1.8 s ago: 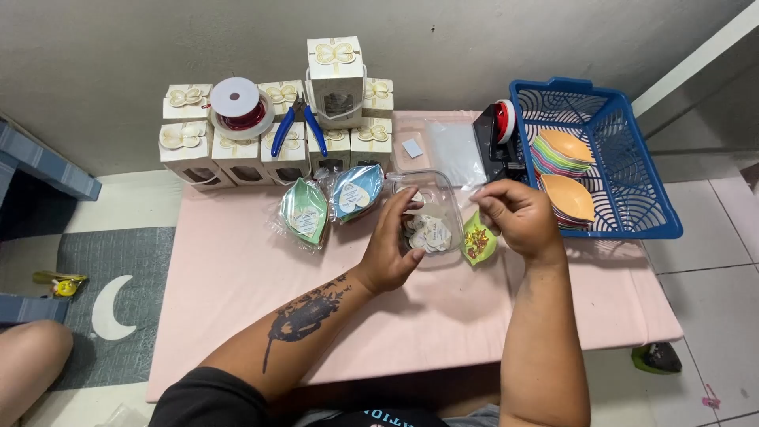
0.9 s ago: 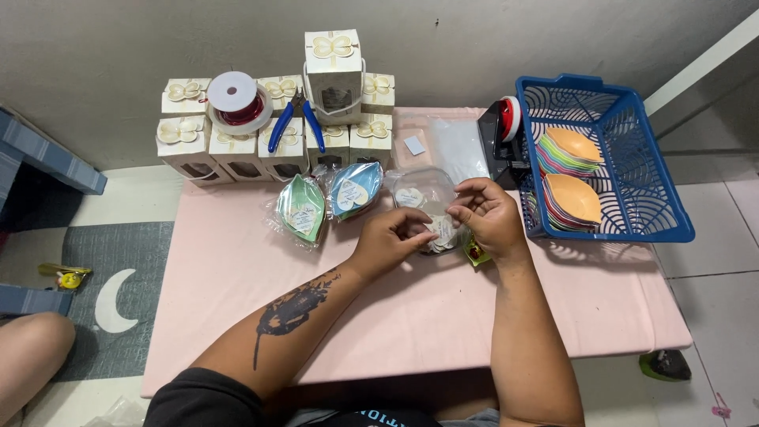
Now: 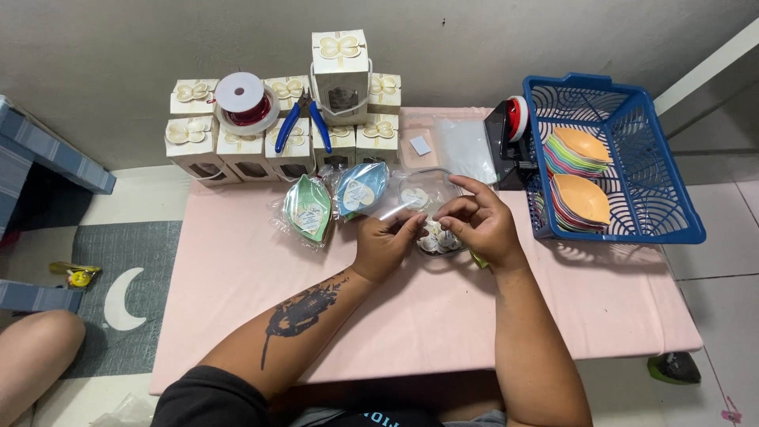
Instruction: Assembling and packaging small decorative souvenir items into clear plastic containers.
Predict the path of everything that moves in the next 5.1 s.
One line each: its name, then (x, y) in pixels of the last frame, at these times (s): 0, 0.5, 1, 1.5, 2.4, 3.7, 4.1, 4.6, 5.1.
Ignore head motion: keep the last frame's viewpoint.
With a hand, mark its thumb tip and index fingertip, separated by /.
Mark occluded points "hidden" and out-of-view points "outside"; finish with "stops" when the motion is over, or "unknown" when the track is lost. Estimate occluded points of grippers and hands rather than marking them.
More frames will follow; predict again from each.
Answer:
clear plastic bag: (404, 196) (403, 193) (408, 196) (409, 201) (411, 198) (414, 196) (414, 198) (421, 190) (419, 202)
left hand: (426, 214)/(425, 214) (427, 213)/(425, 209) (427, 216)/(425, 208) (413, 213)/(431, 208) (410, 208)/(422, 201) (415, 214)/(417, 201) (409, 204)/(419, 202) (397, 219)/(418, 176) (396, 197)/(422, 172)
right hand: (441, 222)/(451, 176) (439, 221)/(451, 175) (441, 217)/(449, 176) (459, 199)/(449, 200) (461, 195)/(479, 200) (451, 206)/(444, 200) (455, 216)/(443, 193) (446, 222)/(433, 192) (406, 255)/(396, 223)

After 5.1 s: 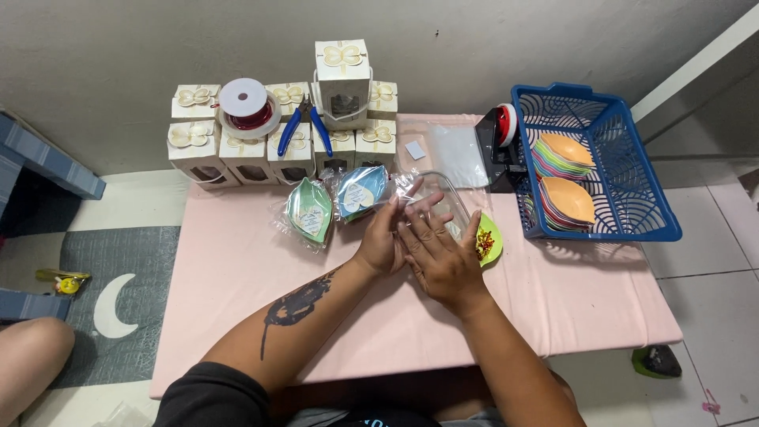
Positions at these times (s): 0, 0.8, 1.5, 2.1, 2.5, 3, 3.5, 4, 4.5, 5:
clear plastic bag: (417, 204) (435, 230) (412, 214) (411, 210) (411, 212) (407, 212) (406, 211) (406, 203) (421, 212) (450, 214)
orange leaf-shaped dish: (568, 199) (568, 199) (568, 199) (568, 197) (568, 196) (571, 192) (478, 258) (464, 244) (426, 224) (459, 208)
left hand: (396, 200)/(419, 176) (439, 235)/(445, 202) (413, 201)/(414, 187) (408, 200)/(414, 187) (411, 204)/(414, 190) (408, 202)/(412, 188) (404, 198)/(410, 185) (425, 208)/(415, 188) (429, 219)/(420, 192) (404, 218)/(434, 189)
right hand: (406, 255)/(396, 224) (396, 294)/(402, 230) (435, 277)/(418, 243) (582, 223)/(580, 215) (585, 224)/(585, 217) (585, 224)/(585, 218) (503, 277)/(501, 276) (483, 266)/(486, 267) (467, 244)/(461, 238) (499, 185)/(500, 185)

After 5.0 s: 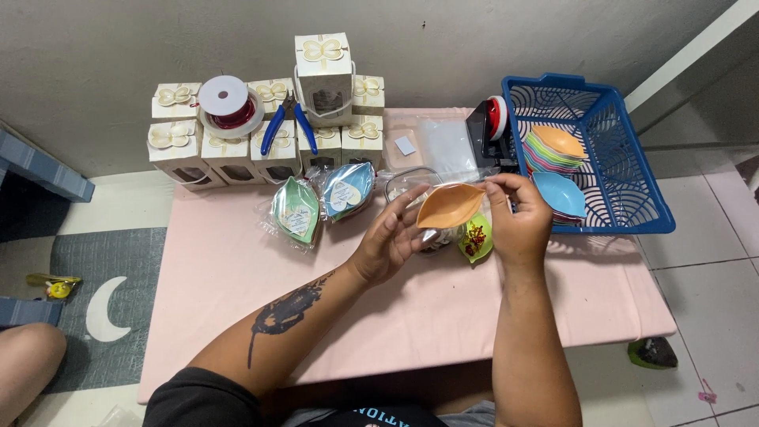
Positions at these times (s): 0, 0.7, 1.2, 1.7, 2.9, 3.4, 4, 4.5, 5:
clear plastic bag: (441, 211) (425, 209) (425, 215) (421, 211) (420, 216) (429, 216) stops
orange leaf-shaped dish: (449, 205) (428, 211) (422, 218) (409, 217) (409, 219) (417, 218) (413, 214) stops
white heart-shaped tag: hidden hidden hidden hidden (478, 184) (456, 207) (415, 218) stops
left hand: (393, 217)/(425, 186) (411, 206)/(413, 191) (405, 201)/(410, 185) (380, 204)/(393, 188) (381, 211)/(391, 187) (396, 208)/(403, 188) (398, 207)/(406, 183) (397, 206)/(411, 188) (401, 207)/(410, 191)
right hand: (491, 181)/(491, 181) (458, 189)/(458, 185) (455, 200)/(442, 188) (448, 213)/(442, 204) (492, 178)/(501, 167) (464, 197)/(470, 192) (442, 217)/(435, 201) (449, 217)/(445, 209) (439, 235)/(436, 218)

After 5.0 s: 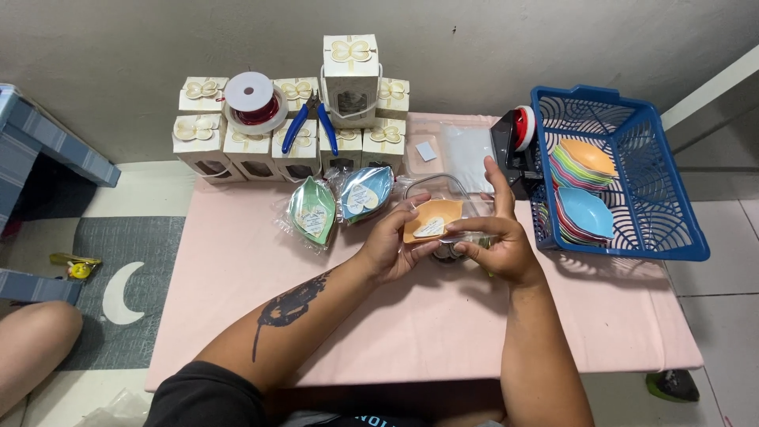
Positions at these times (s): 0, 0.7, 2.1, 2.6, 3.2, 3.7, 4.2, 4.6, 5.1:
clear plastic bag: (441, 221) (445, 221) (442, 222) (443, 231) (446, 232) (443, 230) (444, 230) (456, 228) (451, 228)
orange leaf-shaped dish: (432, 221) (436, 221) (436, 225) (440, 235) (442, 237) (439, 235) (440, 234) (447, 232) (441, 235)
left hand: (415, 214)/(426, 197) (424, 218)/(430, 193) (421, 206)/(433, 192) (428, 211)/(435, 197) (431, 215)/(439, 197) (431, 212)/(440, 195) (433, 216)/(441, 199) (461, 252)/(444, 201) (442, 254)/(437, 208)
right hand: (452, 246)/(451, 228) (449, 239)/(449, 226) (464, 209)/(465, 200) (472, 211)/(466, 205) (470, 214)/(467, 208) (474, 209)/(467, 208) (476, 207)/(473, 206) (487, 205)/(484, 207) (474, 210)/(467, 208)

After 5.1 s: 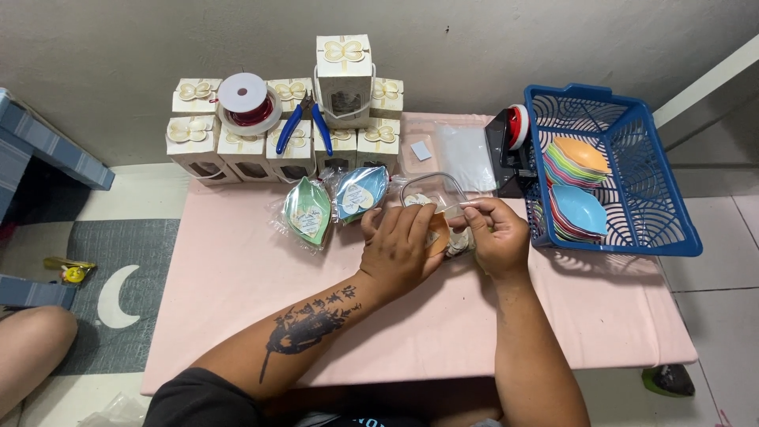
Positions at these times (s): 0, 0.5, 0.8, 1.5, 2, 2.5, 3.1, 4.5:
clear plastic bag: (446, 227) (440, 226) (436, 225) (433, 238) (434, 224) (436, 232) (429, 220) (435, 227)
orange leaf-shaped dish: (436, 234) (426, 226) (421, 232) (418, 246) (426, 222) (430, 233) (420, 214) (428, 226)
left hand: (438, 254)/(432, 207) (445, 240)/(427, 199) (421, 220)/(442, 215) (426, 228)/(446, 249) (435, 238)/(435, 202) (444, 257)/(445, 211) (428, 226)/(429, 196) (440, 235)/(452, 208)
right hand: (468, 208)/(462, 207) (509, 226)/(496, 189) (471, 229)/(485, 184) (453, 221)/(463, 221) (448, 234)/(450, 208) (463, 219)/(454, 218) (450, 234)/(451, 212) (451, 225)/(457, 222)

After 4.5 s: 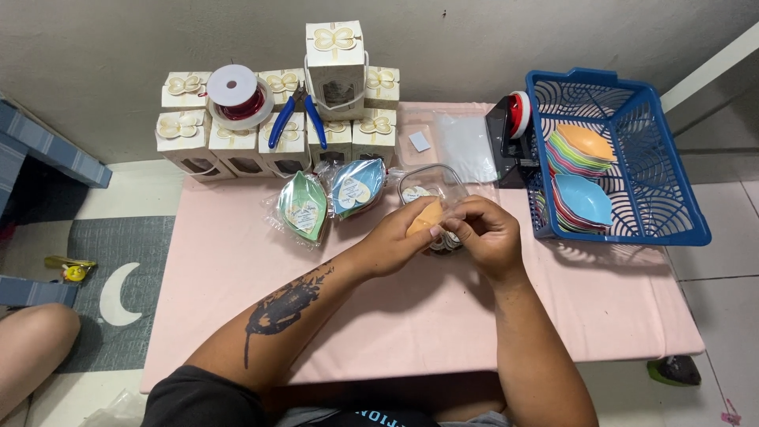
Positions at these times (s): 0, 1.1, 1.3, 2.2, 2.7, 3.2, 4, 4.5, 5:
clear plastic bag: (432, 219) (435, 215) (434, 218) (432, 218) (429, 221) (434, 223) (435, 219) (419, 244) (425, 253)
orange leaf-shaped dish: (425, 218) (424, 218) (422, 221) (424, 220) (421, 223) (427, 223) (422, 227) (402, 259) (403, 268)
left hand: (437, 228)/(449, 200) (435, 228)/(439, 204) (428, 224)/(427, 199) (428, 217)/(421, 200) (426, 215)/(419, 200) (439, 234)/(427, 199) (436, 243)/(431, 218) (428, 235)/(440, 239) (437, 248)/(437, 254)
right hand: (448, 218)/(454, 214) (461, 233)/(477, 192) (441, 233)/(451, 216) (445, 206)/(444, 204) (442, 221)/(446, 204) (449, 214)/(452, 211) (468, 212)/(473, 201) (442, 234)/(449, 203) (452, 237)/(456, 187)

